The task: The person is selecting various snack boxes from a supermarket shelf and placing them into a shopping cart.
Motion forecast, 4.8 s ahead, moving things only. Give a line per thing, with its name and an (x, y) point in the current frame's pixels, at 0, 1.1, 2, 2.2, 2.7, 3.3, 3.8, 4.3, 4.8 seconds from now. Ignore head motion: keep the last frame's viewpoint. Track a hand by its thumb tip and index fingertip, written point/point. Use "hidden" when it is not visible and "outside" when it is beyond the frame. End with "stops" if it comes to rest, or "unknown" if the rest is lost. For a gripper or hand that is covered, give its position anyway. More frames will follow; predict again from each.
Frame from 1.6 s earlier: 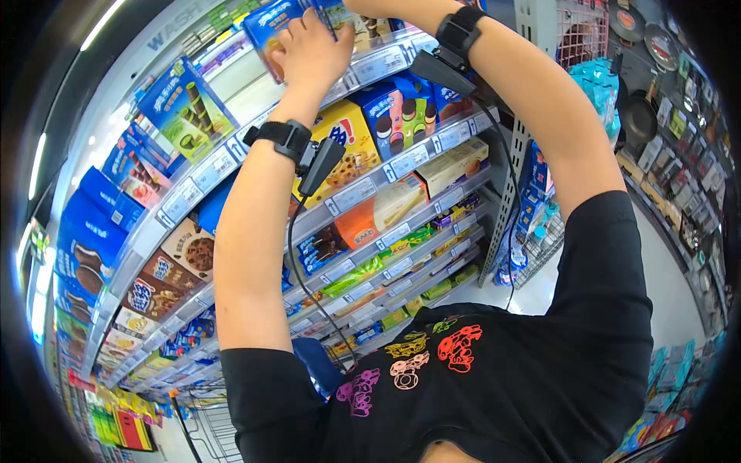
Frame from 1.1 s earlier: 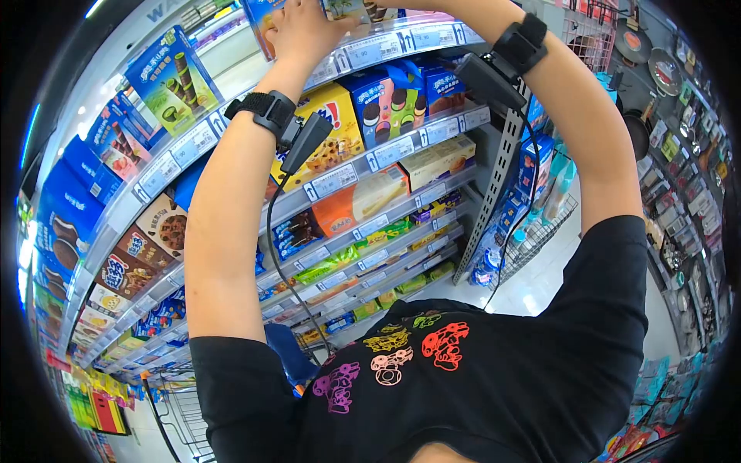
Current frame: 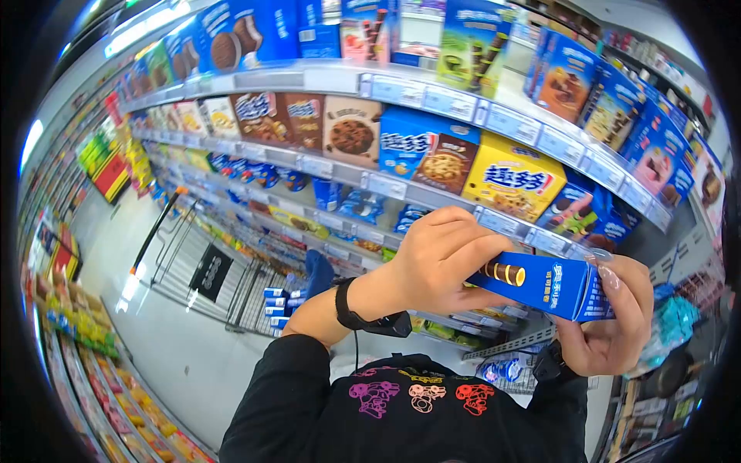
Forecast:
blue and cream Oreo wafer roll box: (542, 285) (250, 301) (223, 292) (227, 295) (234, 307) (237, 321) (243, 329) (257, 330) (257, 330)
left hand: (504, 295)/(504, 248) (279, 329)/(274, 319) (244, 318)/(248, 310) (247, 321)/(255, 311) (256, 331)/(261, 325) (255, 338)/(258, 340) (255, 341)/(257, 339) (263, 347)/(266, 346) (318, 287)/(311, 291)
right hand: (555, 301)/(600, 276) (300, 314)/(304, 296) (245, 314)/(250, 302) (250, 317)/(253, 307) (254, 328)/(256, 319) (260, 341)/(261, 336) (273, 342)/(274, 335) (284, 338)/(282, 333) (330, 292)/(327, 287)

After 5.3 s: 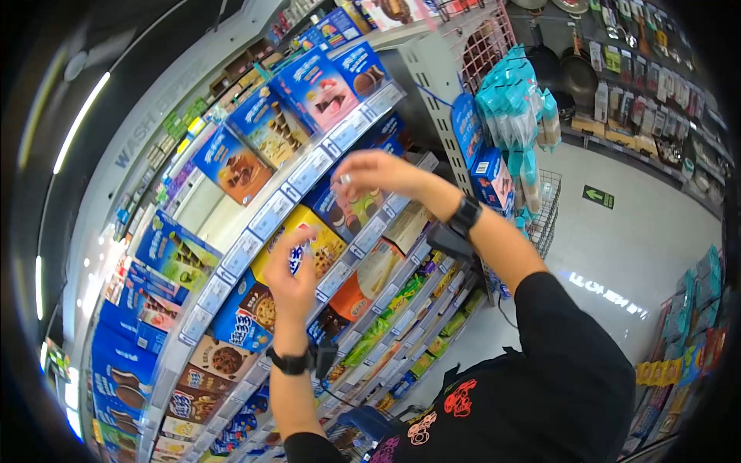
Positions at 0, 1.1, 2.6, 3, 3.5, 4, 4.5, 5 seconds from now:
blue and pink Oreo box: (318, 90) (317, 91) (386, 336) (325, 401) (318, 455) (341, 458) (329, 456) (327, 448)
left hand: (305, 253)/(308, 233) (334, 142)/(297, 109) (408, 354)/(400, 331) (343, 418)/(310, 410) (331, 462)/outside outside/(351, 462) (341, 461)/(330, 456) (339, 454)/(331, 448)
right hand: (348, 181)/(339, 182) (327, 85)/(328, 61) (409, 318)/(391, 328) (335, 387)/(328, 391) (324, 448)/(323, 441) (347, 460)/(333, 447) (331, 459)/(317, 452) (327, 452)/(316, 444)

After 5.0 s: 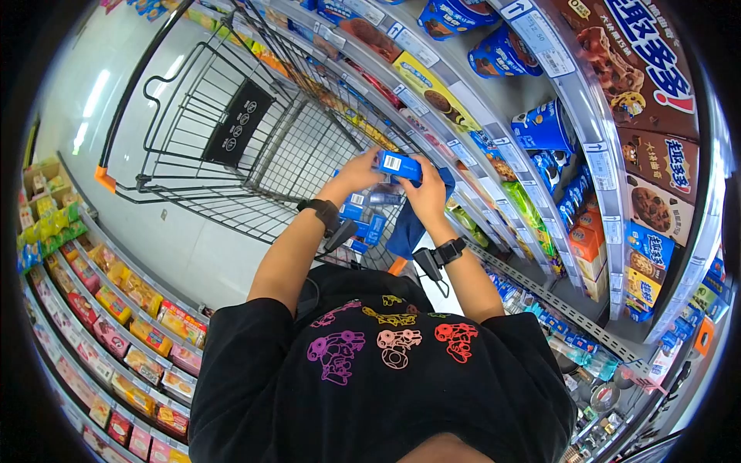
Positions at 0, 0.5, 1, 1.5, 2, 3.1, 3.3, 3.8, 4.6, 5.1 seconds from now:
blue and pink Oreo box: (399, 167) (395, 183) (382, 204) (382, 208) (386, 213) hidden hidden hidden hidden hidden
blue and cream Oreo wafer roll box: (690, 309) (690, 309) (690, 309) (690, 309) (690, 309) (690, 309) (690, 309) (686, 307) (681, 330) (601, 369)
left hand: (382, 178)/(378, 149) (391, 197)/(381, 175) (379, 217)/(372, 194) (376, 222)/(373, 196) (377, 212)/(374, 193) (675, 338)/(684, 345) (690, 316)/(703, 321) (684, 316)/(695, 315) (674, 328)/(686, 327) (610, 377)/(618, 382)
right hand: (401, 179)/(414, 158) (403, 194)/(410, 177) (396, 214)/(396, 195) (400, 217)/(398, 203) (402, 224)/(403, 206) (668, 338)/(672, 344) (676, 340)/(680, 347) (686, 325)/(701, 330) (670, 356)/(680, 359) (604, 385)/(612, 391)

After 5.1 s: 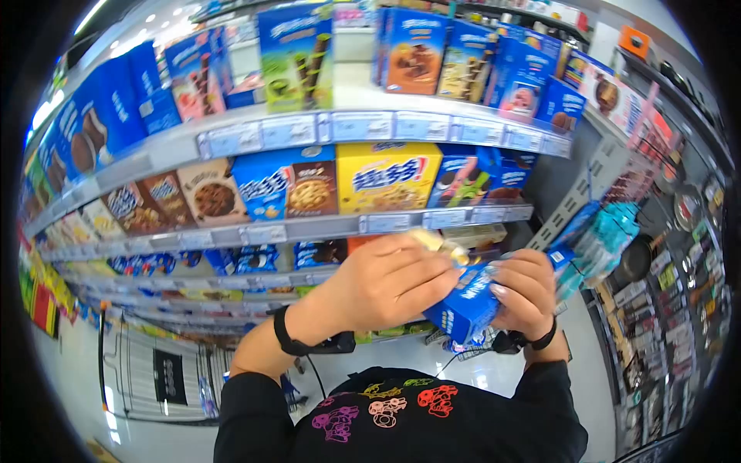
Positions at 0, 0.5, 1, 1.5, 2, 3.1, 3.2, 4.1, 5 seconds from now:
blue and cream Oreo wafer roll box: (463, 295) (292, 343) (215, 377) (209, 391) (221, 384) (245, 393) stops
left hand: (432, 293)/(448, 275) (286, 357)/(280, 341) (221, 391)/(213, 377) (227, 405)/(223, 396) (230, 396)/(229, 387) (252, 398)/(257, 403) (251, 399)/(256, 402) (249, 401)/(238, 397) (219, 370)/(201, 359)
right hand: (481, 301)/(491, 289) (311, 347)/(300, 331) (225, 377)/(214, 366) (222, 395)/(216, 385) (240, 380)/(241, 375) (245, 383)/(244, 369) (244, 385)/(245, 371) (250, 394)/(245, 379) (237, 365)/(236, 363)

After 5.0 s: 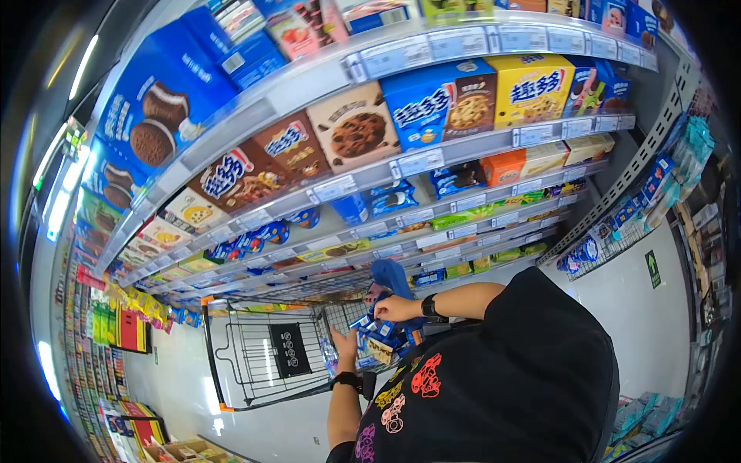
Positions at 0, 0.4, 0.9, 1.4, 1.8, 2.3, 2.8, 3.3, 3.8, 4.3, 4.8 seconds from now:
blue and pink Oreo box: (611, 14) (611, 14) (611, 14) (611, 14) (611, 10) (613, 14) (617, 37) (619, 68) (546, 224) (508, 265) (434, 307)
left hand: (354, 329)/(332, 322) (491, 194)/(500, 164) (632, 41)/(633, 16) (600, 20)/outside (610, 28)/(588, 10) (611, 26)/(583, 13) (586, 8)/outside (631, 141)/(630, 112) (558, 247)/(551, 230) (504, 276)/(499, 263) (422, 327)/(412, 309)
right hand: (379, 317)/(377, 315) (466, 243)/(459, 238) (627, 90)/(624, 86) unknown

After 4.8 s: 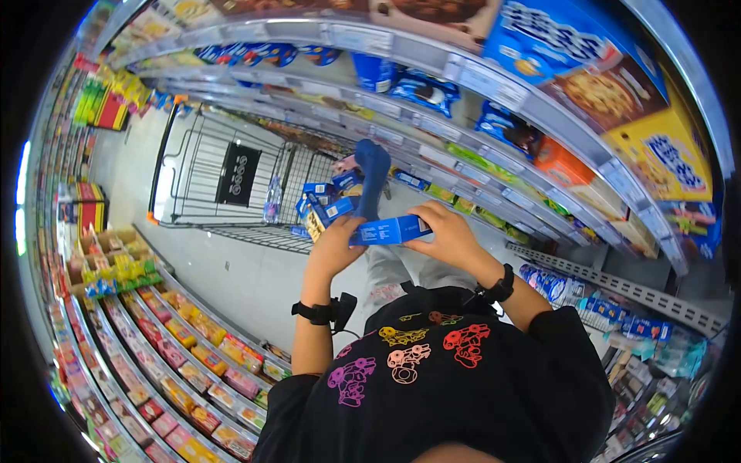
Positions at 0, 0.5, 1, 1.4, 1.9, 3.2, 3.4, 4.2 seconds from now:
blue and pink Oreo box: (389, 230) (326, 196) (338, 198) (337, 200) hidden hidden hidden hidden
left hand: (362, 247)/(364, 221) (314, 209)/(310, 184) (331, 212)/(326, 186) (331, 212)/(323, 195) (375, 208)/(370, 196) unknown
right hand: (409, 244)/(412, 213) (327, 203)/(322, 180) (341, 201)/(335, 184) (348, 203)/(339, 188) (435, 258)/(431, 237) unknown

